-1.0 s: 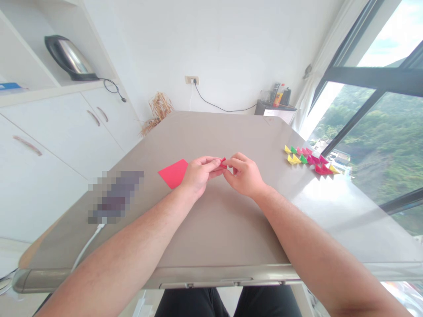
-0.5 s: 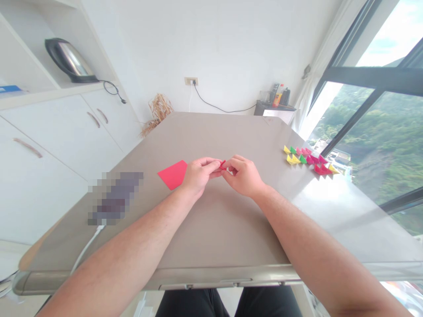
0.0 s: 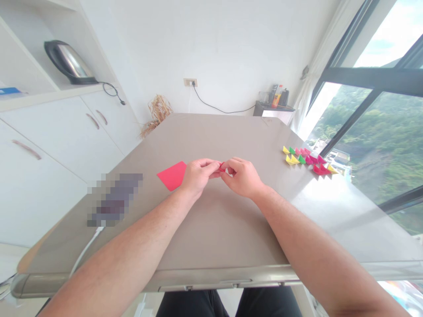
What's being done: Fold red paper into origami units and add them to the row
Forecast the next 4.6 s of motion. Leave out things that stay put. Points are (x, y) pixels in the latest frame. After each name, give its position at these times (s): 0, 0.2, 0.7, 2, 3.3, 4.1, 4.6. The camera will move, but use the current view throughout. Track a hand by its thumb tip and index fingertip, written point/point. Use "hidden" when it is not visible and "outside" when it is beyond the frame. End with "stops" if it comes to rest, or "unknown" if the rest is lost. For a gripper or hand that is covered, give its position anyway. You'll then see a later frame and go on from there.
left hand: (222, 162)/(222, 165) (221, 162)/(222, 165) (225, 166)/(225, 164) (227, 166)/(223, 174) (222, 168)/(222, 175) (223, 171)/(222, 181) (221, 170)/(224, 176)
right hand: (225, 173)/(222, 174) (225, 169)/(222, 168) (223, 167)/(225, 167) (226, 164)/(227, 169) (228, 169)/(226, 172) (229, 170)/(231, 176) (229, 170)/(228, 176)

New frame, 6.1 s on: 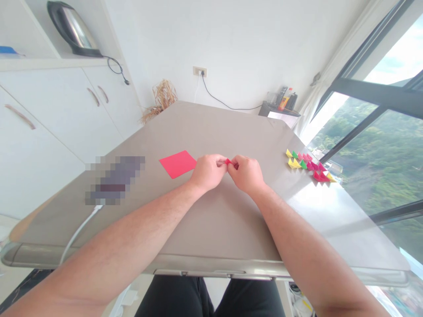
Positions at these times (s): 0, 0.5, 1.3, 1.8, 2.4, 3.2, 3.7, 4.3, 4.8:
left hand: (225, 167)/(231, 163) (226, 165)/(229, 165) (226, 166)/(232, 165) (226, 166)/(230, 166) (231, 160)/(226, 163) (232, 166)/(224, 167) stops

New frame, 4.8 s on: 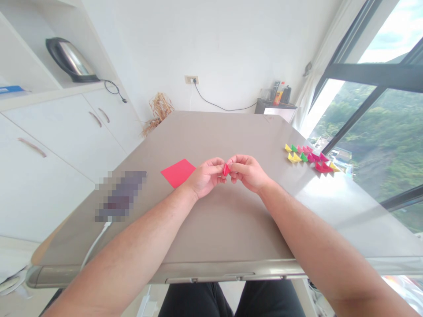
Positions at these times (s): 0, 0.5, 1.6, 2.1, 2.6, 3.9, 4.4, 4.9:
folded red origami boat: (226, 170) (226, 173) (229, 168) (227, 168) (225, 160) (226, 164) (226, 168) (223, 160)
left hand: (229, 167)/(226, 171) (229, 165)/(224, 174) (229, 161)/(226, 166) (226, 160)/(226, 166) (228, 158)/(224, 159) (227, 163)/(227, 164) (225, 165)/(225, 167) (217, 154)/(214, 158)
right hand: (228, 168)/(230, 169) (228, 170)/(228, 172) (228, 162)/(231, 165) (226, 162)/(231, 165) (227, 160)/(227, 158) (227, 163)/(229, 161) (230, 167)/(230, 169) (231, 161)/(233, 160)

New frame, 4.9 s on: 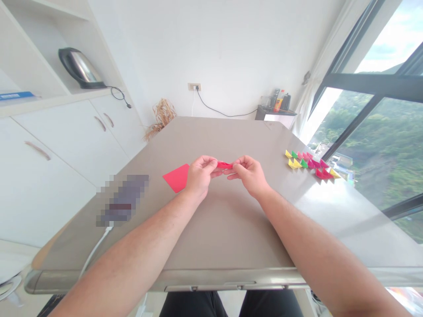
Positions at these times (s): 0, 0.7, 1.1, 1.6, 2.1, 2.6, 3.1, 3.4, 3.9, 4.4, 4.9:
left hand: (219, 160)/(216, 163) (225, 164)/(219, 162) (228, 170)/(226, 161) (230, 167)/(228, 165) (228, 166)/(227, 167) (230, 169)/(227, 172) (229, 169)/(226, 173) (230, 167)/(227, 171) (229, 166)/(225, 169) (229, 171)/(226, 164) (227, 165)/(223, 164)
right hand: (232, 167)/(235, 166) (231, 166)/(234, 167) (229, 169)/(228, 169) (228, 168)/(228, 171) (229, 167)/(228, 168) (228, 169)/(229, 170) (230, 169)/(230, 173) (230, 168)/(230, 172) (227, 169)/(227, 171) (228, 168)/(230, 174) (229, 170)/(228, 167)

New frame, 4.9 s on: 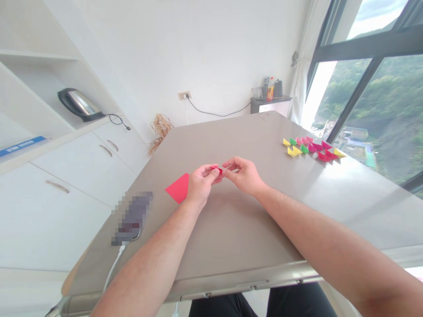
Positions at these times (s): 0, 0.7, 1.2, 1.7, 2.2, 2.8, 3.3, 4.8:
folded red origami boat: (218, 170) (220, 168) (223, 168) (223, 170) (221, 171) (222, 173) (217, 171) (318, 153)
left hand: (221, 168)/(219, 167) (223, 169)/(221, 164) (227, 172)/(227, 167) (225, 171)/(225, 168) (224, 172)/(225, 169) (224, 173)/(226, 170) (217, 170)/(219, 166) (231, 179)/(231, 178)
right hand: (225, 172)/(223, 169) (226, 171)/(224, 176) (229, 170)/(228, 178) (228, 171)/(227, 178) (227, 174)/(227, 180) (229, 173)/(230, 182) (228, 174)/(224, 177) (325, 159)/(320, 160)

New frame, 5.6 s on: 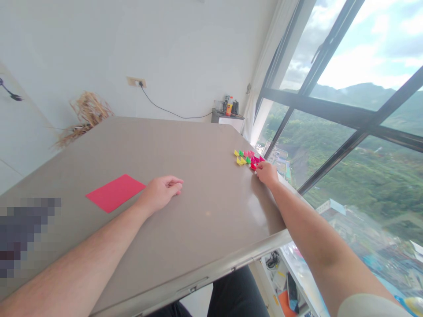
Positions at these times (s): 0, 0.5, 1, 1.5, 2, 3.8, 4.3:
left hand: (182, 186)/(182, 184) (183, 185)/(182, 184) (182, 186)/(182, 184) (182, 186)/(182, 184) (181, 186)/(183, 185) (129, 188)/(128, 181) (126, 183)/(123, 182)
right hand: (260, 171)/(256, 171) (261, 172)/(257, 172) (261, 173)/(257, 172) (262, 172)/(258, 172) (197, 183)/(193, 186) (141, 192)/(143, 186) (141, 191)/(141, 188)

